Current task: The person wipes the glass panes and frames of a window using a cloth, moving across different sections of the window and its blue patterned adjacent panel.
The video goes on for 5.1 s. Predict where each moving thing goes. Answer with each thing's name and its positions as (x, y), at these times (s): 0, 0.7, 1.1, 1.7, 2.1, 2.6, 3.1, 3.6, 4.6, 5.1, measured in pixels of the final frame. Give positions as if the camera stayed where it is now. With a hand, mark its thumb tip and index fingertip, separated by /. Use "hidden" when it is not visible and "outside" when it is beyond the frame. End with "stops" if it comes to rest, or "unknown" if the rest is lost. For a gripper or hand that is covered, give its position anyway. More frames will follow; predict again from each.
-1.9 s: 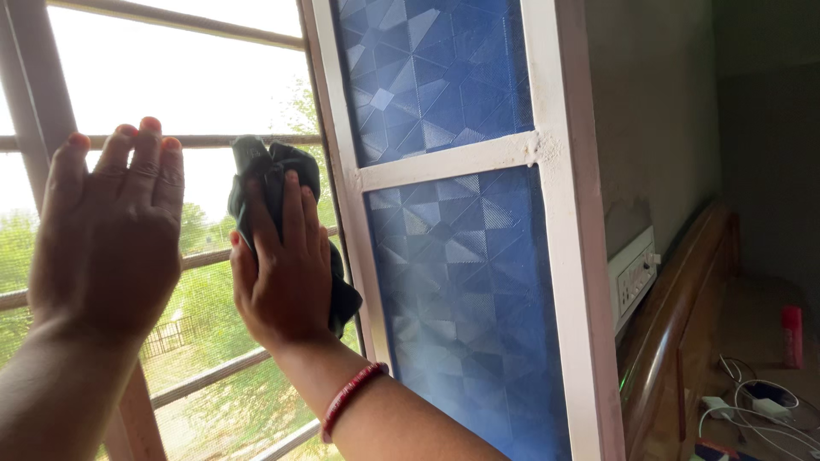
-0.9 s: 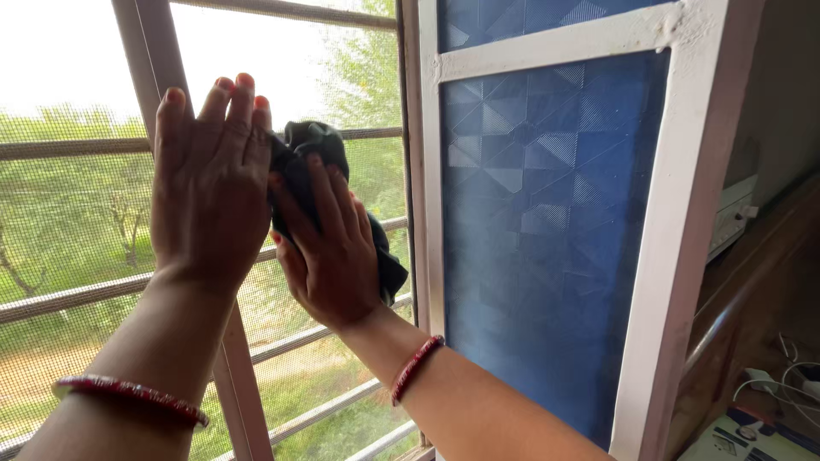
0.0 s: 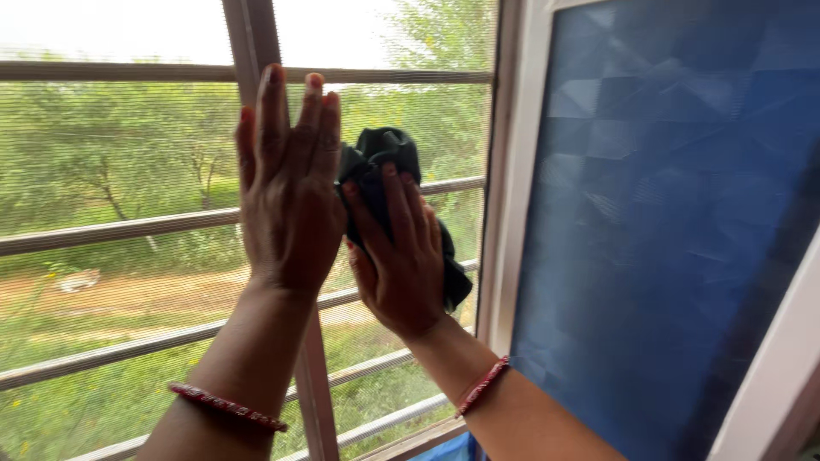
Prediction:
dark green cloth: (391, 192) (409, 254) (406, 261) (410, 295) (411, 308) (431, 334) (413, 381) (411, 400) (431, 440) (437, 452)
left hand: (308, 155)/(331, 94) (355, 265)/(366, 216) (360, 269)/(368, 224) (357, 285)/(368, 242) (354, 316)/(373, 271) (344, 356)/(367, 308) (370, 410)/(382, 363) (369, 422)/(386, 375) (375, 434)/(397, 375) (383, 434)/(405, 381)
right hand: (349, 239)/(350, 189) (366, 298)/(375, 256) (373, 301)/(384, 260) (384, 334)/(389, 295) (382, 346)/(388, 307) (404, 365)/(425, 325) (391, 433)/(395, 386) (408, 445)/(399, 397) outside/(426, 438) outside/(434, 437)

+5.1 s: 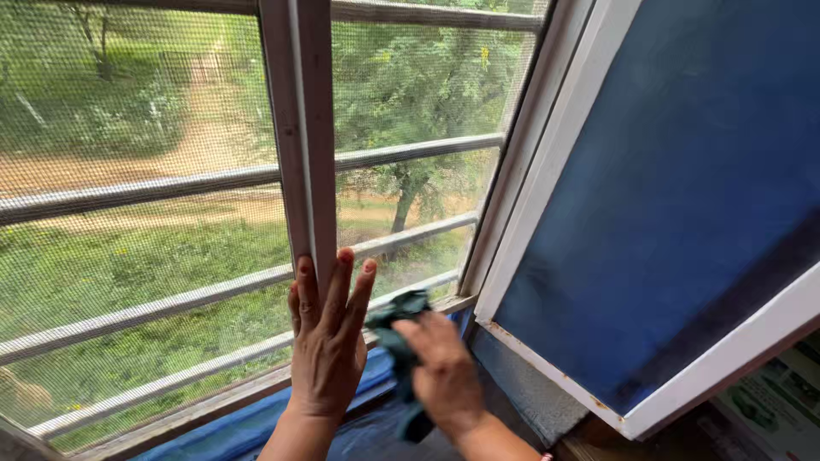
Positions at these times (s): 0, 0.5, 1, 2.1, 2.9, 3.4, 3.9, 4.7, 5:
dark green cloth: (402, 336) (400, 338) (405, 348) (523, 255) (587, 287) (583, 301) (559, 315) (532, 305) (542, 275)
left hand: (341, 320)/(371, 265) (346, 326)/(375, 265) (339, 355)/(367, 295) (354, 308)/(360, 227) (485, 282)/(501, 228) (507, 244)/(523, 220) (515, 249)/(534, 247) (497, 254)/(511, 252) (488, 254)/(502, 241)
right hand: (426, 356)/(400, 321) (424, 350)/(405, 309) (418, 355)/(418, 333) (530, 271)/(501, 241) (612, 328)/(579, 269) (596, 340)/(576, 289) (578, 359)/(560, 314) (546, 350)/(527, 302) (550, 326)/(539, 280)

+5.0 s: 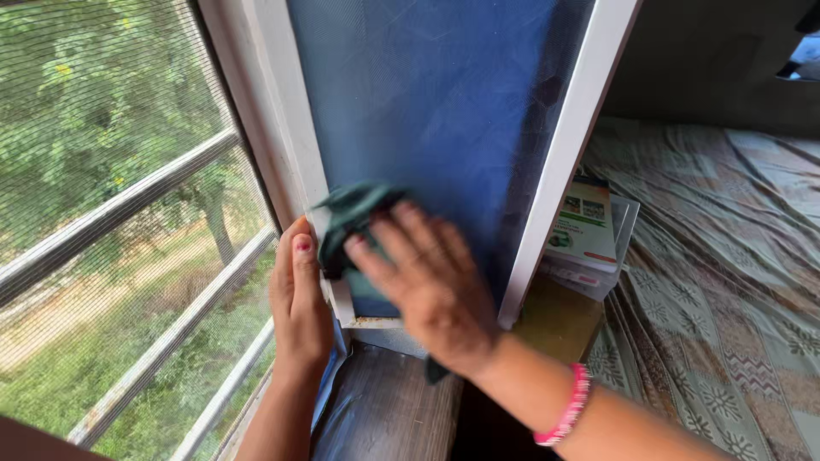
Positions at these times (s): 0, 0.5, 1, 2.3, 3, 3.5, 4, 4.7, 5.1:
dark green cloth: (363, 233) (349, 254) (400, 237) (479, 225) (491, 226) (497, 216) (486, 215) (483, 171) (469, 173)
left hand: (299, 243)/(309, 217) (294, 242)/(316, 218) (290, 243)/(323, 216) (321, 242)/(288, 211) (324, 246)/(288, 214) (323, 245)/(286, 211) (321, 241)/(282, 209) (310, 247)/(272, 215) (307, 251)/(271, 221)
right hand: (399, 275)/(363, 240) (385, 303)/(354, 281) (430, 279)/(393, 257) (480, 252)/(465, 219) (505, 263)/(479, 208) (494, 238)/(491, 187) (492, 234)/(487, 172) (481, 179)/(485, 127) (469, 180)/(465, 135)

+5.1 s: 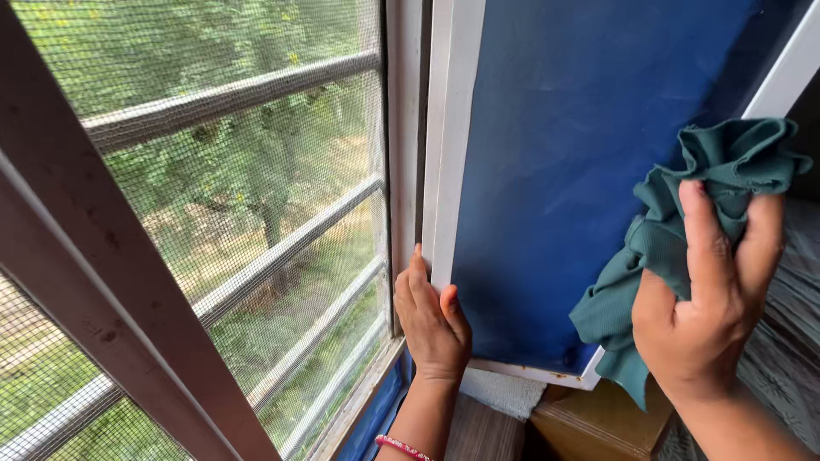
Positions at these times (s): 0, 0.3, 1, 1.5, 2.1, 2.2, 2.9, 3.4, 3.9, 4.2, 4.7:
dark green cloth: (676, 230) (646, 255) (650, 211) (739, 105) (777, 81) (754, 134) (819, 132) outside outside outside outside
left hand: (452, 284)/(416, 248) (453, 282)/(416, 249) (440, 283)/(405, 248) (445, 273)/(411, 238) (452, 271)/(415, 235) (453, 269)/(418, 236) (495, 161)/(435, 104) (491, 166)/(431, 118) (507, 164)/(452, 121) (523, 160)/(465, 113) (560, 163)/(519, 87)
right hand: (668, 238)/(685, 190) (647, 285)/(663, 225) (659, 211)/(683, 154) (750, 75)/outside (776, 96)/outside (750, 140)/(818, 49) (804, 153)/outside outside outside outside outside

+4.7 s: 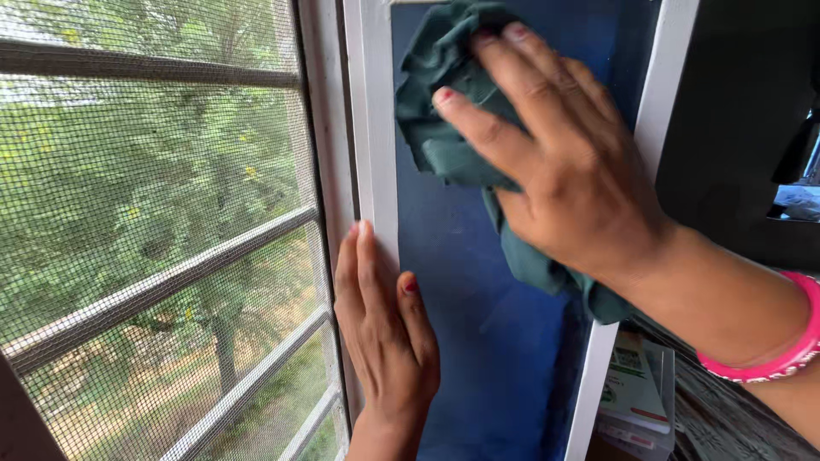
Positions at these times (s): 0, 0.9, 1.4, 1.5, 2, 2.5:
dark green cloth: (493, 147) (541, 94) (560, 53) (614, 14) (597, 5) outside
left hand: (402, 275)/(361, 228) (395, 264)/(351, 210) (426, 63)/outside (440, 45)/outside outside (442, 12)/outside
right hand: (510, 151)/(446, 95) (579, 49)/(477, 13) outside outside outside outside

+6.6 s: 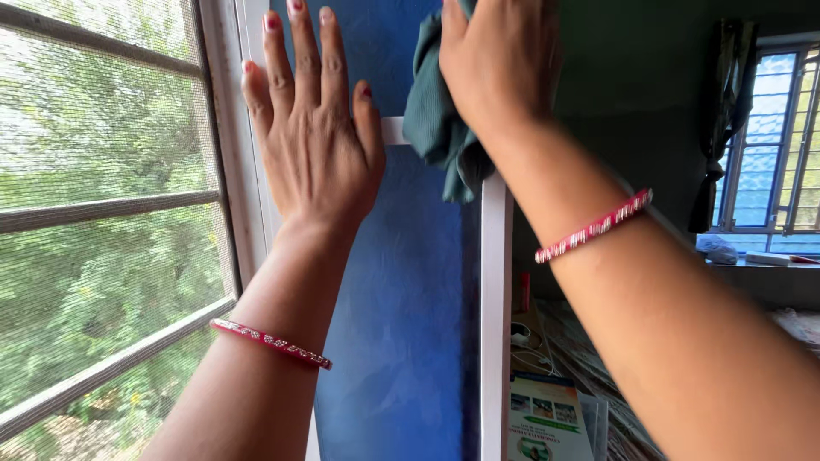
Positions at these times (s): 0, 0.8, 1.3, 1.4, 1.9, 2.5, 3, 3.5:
dark green cloth: (446, 109) (532, 170) (571, 102) (546, 60) hidden hidden hidden outside
white-framed blue glass window shutter: (404, 218) (370, 177) (393, 244) (359, 240) hidden hidden hidden hidden
left hand: (357, 89)/(319, 10) (340, 87)/(268, 13) outside outside unknown
right hand: (449, 5)/outside (501, 104)/(519, 22) outside outside unknown

